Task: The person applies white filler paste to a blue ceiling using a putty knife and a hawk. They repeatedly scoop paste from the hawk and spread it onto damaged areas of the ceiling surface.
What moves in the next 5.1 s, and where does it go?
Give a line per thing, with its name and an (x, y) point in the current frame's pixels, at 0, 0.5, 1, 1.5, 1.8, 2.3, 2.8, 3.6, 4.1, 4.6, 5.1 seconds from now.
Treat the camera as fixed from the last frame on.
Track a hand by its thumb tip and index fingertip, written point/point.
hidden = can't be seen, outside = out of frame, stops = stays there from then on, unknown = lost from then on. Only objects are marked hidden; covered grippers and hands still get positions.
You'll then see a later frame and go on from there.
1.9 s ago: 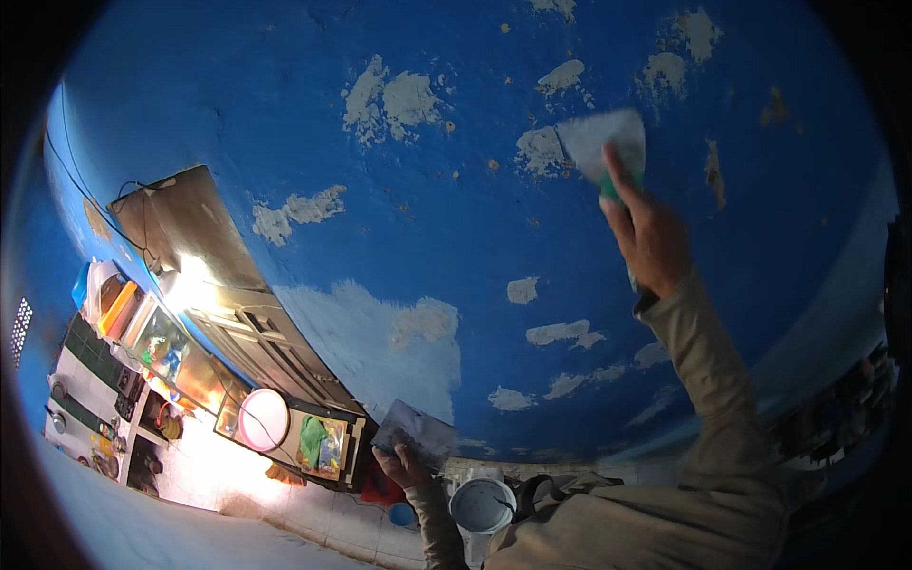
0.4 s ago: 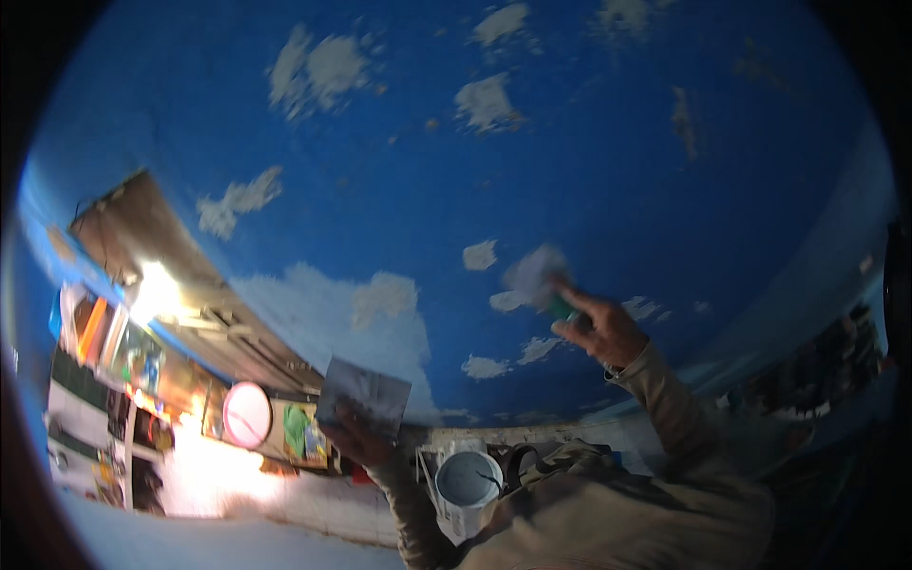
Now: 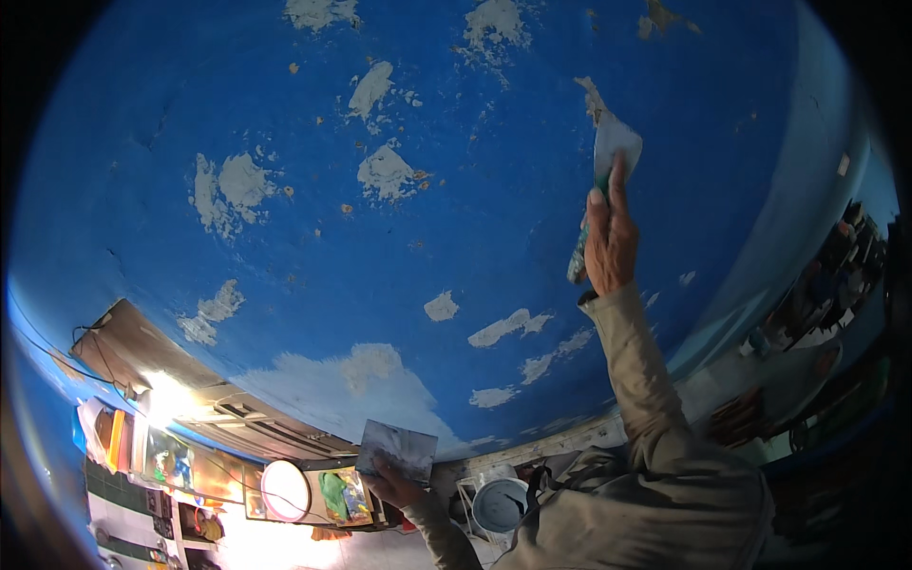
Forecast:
putty knife with green handle: (607, 174) (569, 232) (457, 403) (534, 332) (607, 161) (612, 125) (630, 171) (576, 190) (471, 206) (488, 202) (460, 363)
rectangular metal scraper plate (hawk): (398, 452) (398, 431) (395, 415) (382, 438) (401, 425) (406, 456) (399, 475) (406, 478) (414, 459) (405, 481) (397, 460)
left hand: (374, 460)/(367, 454) (377, 440)/(361, 433) (393, 428)/(383, 425) (369, 451)/(356, 443) (376, 434)/(367, 427) (387, 463)/(372, 462) (380, 478)/(372, 478) (390, 488)/(372, 489) (397, 473)/(392, 468) (395, 495)/(376, 498) (380, 468)/(377, 461)
right hand: (597, 193)/(620, 159) (566, 258)/(582, 211) (492, 424)/(453, 398) (552, 346)/(532, 318) (608, 188)/(618, 143) (620, 156)/(610, 109) (628, 190)/(628, 151) (569, 212)/(584, 171) (476, 238)/(455, 200) (476, 236)/(486, 181) (481, 380)/(459, 335)

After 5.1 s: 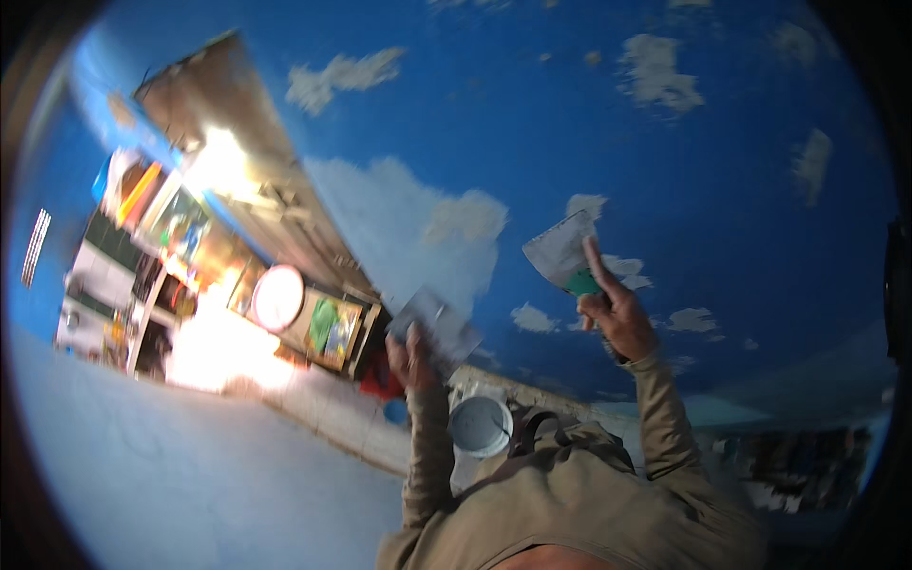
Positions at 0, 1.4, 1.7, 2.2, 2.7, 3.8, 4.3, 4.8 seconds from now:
putty knife with green handle: (576, 271) (469, 311) (447, 313) (449, 328) (492, 284) (467, 316) (492, 335) (491, 341)
rectangular metal scraper plate (hawk): (435, 328) (510, 349) (503, 344) (509, 317) (624, 241) (585, 282) (558, 295) (554, 276)
left hand: (413, 327)/(412, 318) (478, 352)/(488, 336) (465, 349)/(472, 333) (486, 346)/(489, 339) (510, 332)/(502, 310) (476, 350)/(461, 332) (480, 356)/(488, 355) (478, 367)/(487, 362)
right hand: (584, 300)/(592, 245) (491, 334)/(499, 318) (521, 336)/(502, 318) (544, 329)/(541, 316) (618, 268)/(607, 263) (605, 291)/(592, 277) (562, 303)/(544, 281) (563, 289)/(541, 279)

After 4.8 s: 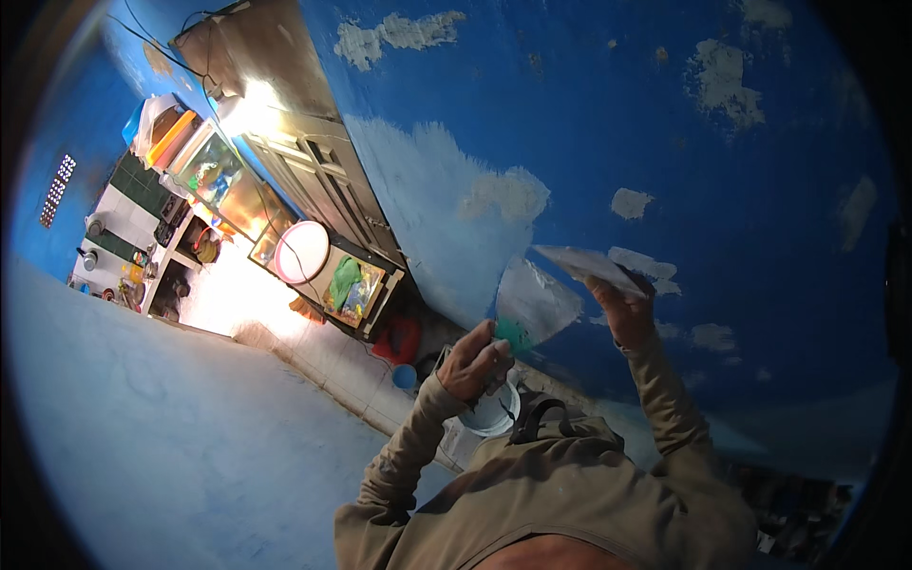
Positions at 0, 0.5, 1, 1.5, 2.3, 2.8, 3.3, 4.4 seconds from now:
putty knife with green handle: (519, 325) (523, 333) (517, 312) (470, 301) (454, 308) (450, 307) (438, 323) (447, 319)
rectangular metal scraper plate (hawk): (590, 269) (580, 299) (569, 302) (787, 274) (826, 305) (801, 271) (809, 259) (813, 252)
left hand: (502, 349)/(511, 345) (505, 352)/(515, 348) (501, 338)/(511, 301) (473, 333)/(475, 301) (450, 332)/(450, 324) (442, 334)/(444, 327) stops
right hand: (597, 284)/(577, 270) (585, 291)/(563, 281) (592, 304)/(585, 298) (784, 298)/(782, 280) (814, 318)/(833, 301) (800, 284)/(809, 252) (807, 277)/(816, 243) (820, 266)/(823, 235)

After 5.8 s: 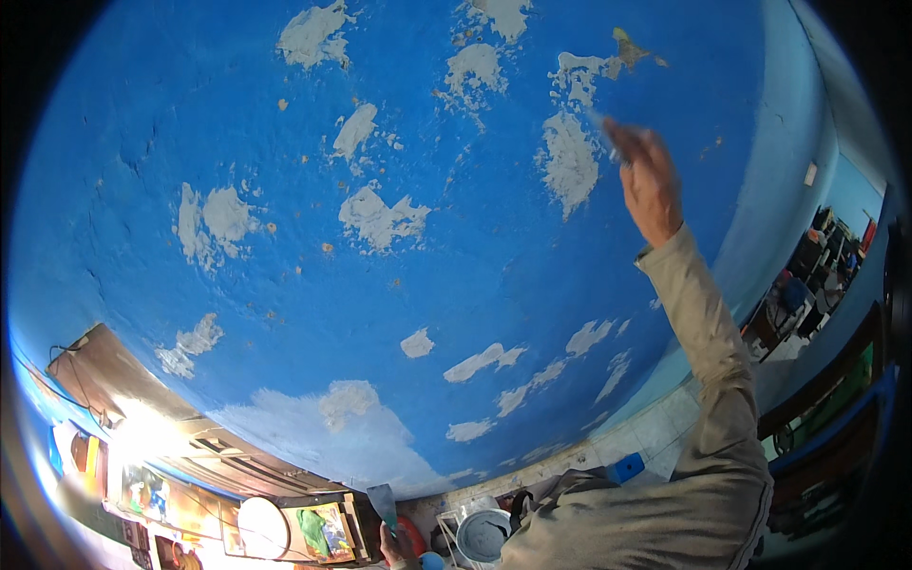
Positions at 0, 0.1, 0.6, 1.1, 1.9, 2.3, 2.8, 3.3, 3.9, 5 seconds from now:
rectangular metal scraper plate (hawk): (608, 135) (628, 88) (604, 98) (605, 62) (630, 152) (568, 88) (582, 85) (590, 81) (594, 172) (478, 97)
left hand: (408, 534)/(391, 521) (406, 533)/(389, 521) (401, 530)/(385, 518) (393, 532)/(393, 522) (391, 526)/(389, 521) (392, 521)/(390, 518) (395, 518)/(393, 515) (393, 527)/(391, 526) (398, 532)/(396, 531) (402, 527)/(400, 524)
right hand: (630, 160)/(612, 121) (635, 124)/(622, 82) (629, 120)/(600, 87) (639, 90)/(600, 60) (653, 169)/(640, 130) (581, 134)/(572, 99) (603, 117)/(584, 79) (612, 110)/(581, 74) (595, 186)/(593, 148) (503, 117)/(463, 95)

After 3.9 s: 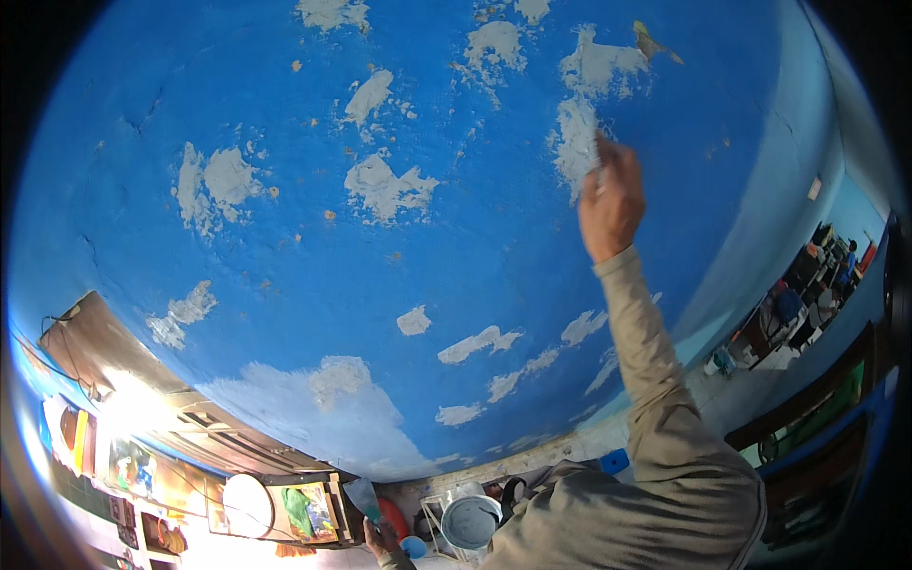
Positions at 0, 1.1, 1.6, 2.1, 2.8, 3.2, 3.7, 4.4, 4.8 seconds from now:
putty knife with green handle: (369, 509) (373, 496) (368, 497) (379, 478) (376, 476) (374, 479) (375, 488) (376, 509) (379, 506)
rectangular metal scraper plate (hawk): (598, 160) (488, 77) (523, 154) (460, 148) (548, 25) (461, 172) (416, 144) (477, 28) (511, 114)
left hand: (383, 517)/(381, 516) (387, 511)/(385, 509) (381, 508)/(380, 506) (391, 491)/(388, 489) (388, 493)/(388, 490) (387, 495)/(386, 493) (389, 502)/(387, 497) (393, 526)/(385, 519) (394, 521)/(387, 514)
right hand: (598, 174)/(599, 136) (512, 98)/(474, 73) (549, 167)/(525, 139) (465, 163)/(445, 135) (549, 76)/(535, 38) (464, 176)/(428, 156) (438, 157)/(393, 131) (528, 41)/(482, 20) (530, 107)/(480, 105)

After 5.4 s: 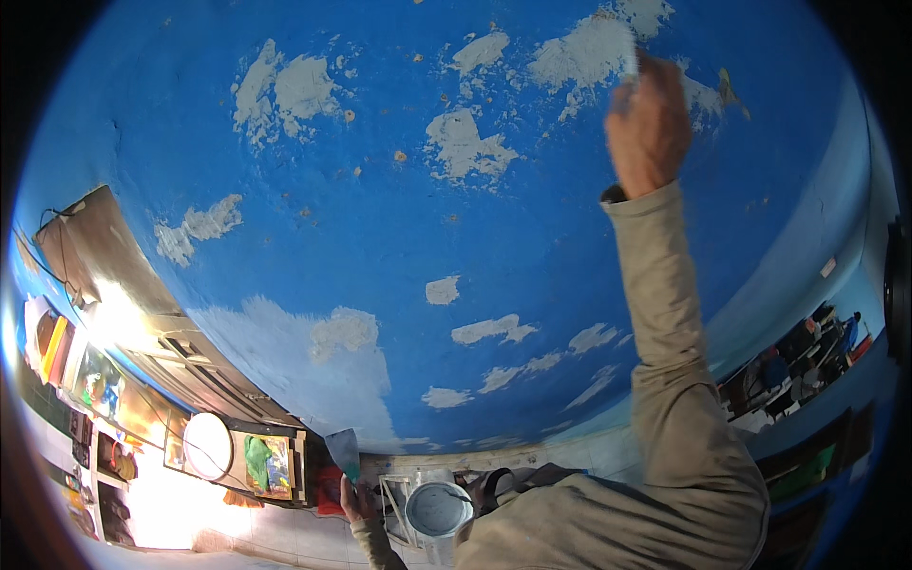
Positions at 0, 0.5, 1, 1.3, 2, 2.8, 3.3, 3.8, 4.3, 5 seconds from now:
putty knife with green handle: (349, 463) (396, 448) (412, 460) (411, 461) (408, 463) (438, 469) (454, 500) stops
rectangular metal scraper plate (hawk): (628, 60) (438, 327) (434, 400) (445, 353) (408, 403) (364, 520) (429, 549) (452, 545) stops
left hand: (359, 485)/(351, 474) (389, 460)/(401, 456) (403, 466)/(408, 447) (400, 471)/(405, 453) (400, 472)/(405, 458) (359, 536)/(352, 532) (405, 536)/(404, 536) (433, 536)/(418, 525) stops
right hand: (622, 93)/(622, 60) (470, 317)/(451, 294) (456, 403)/(453, 401) (461, 351)/(456, 340) (435, 402)/(430, 396) (457, 476)/(461, 467) (470, 499)/(477, 490) (457, 508)/(468, 507) (454, 509)/(463, 513) (460, 505)/(469, 502)

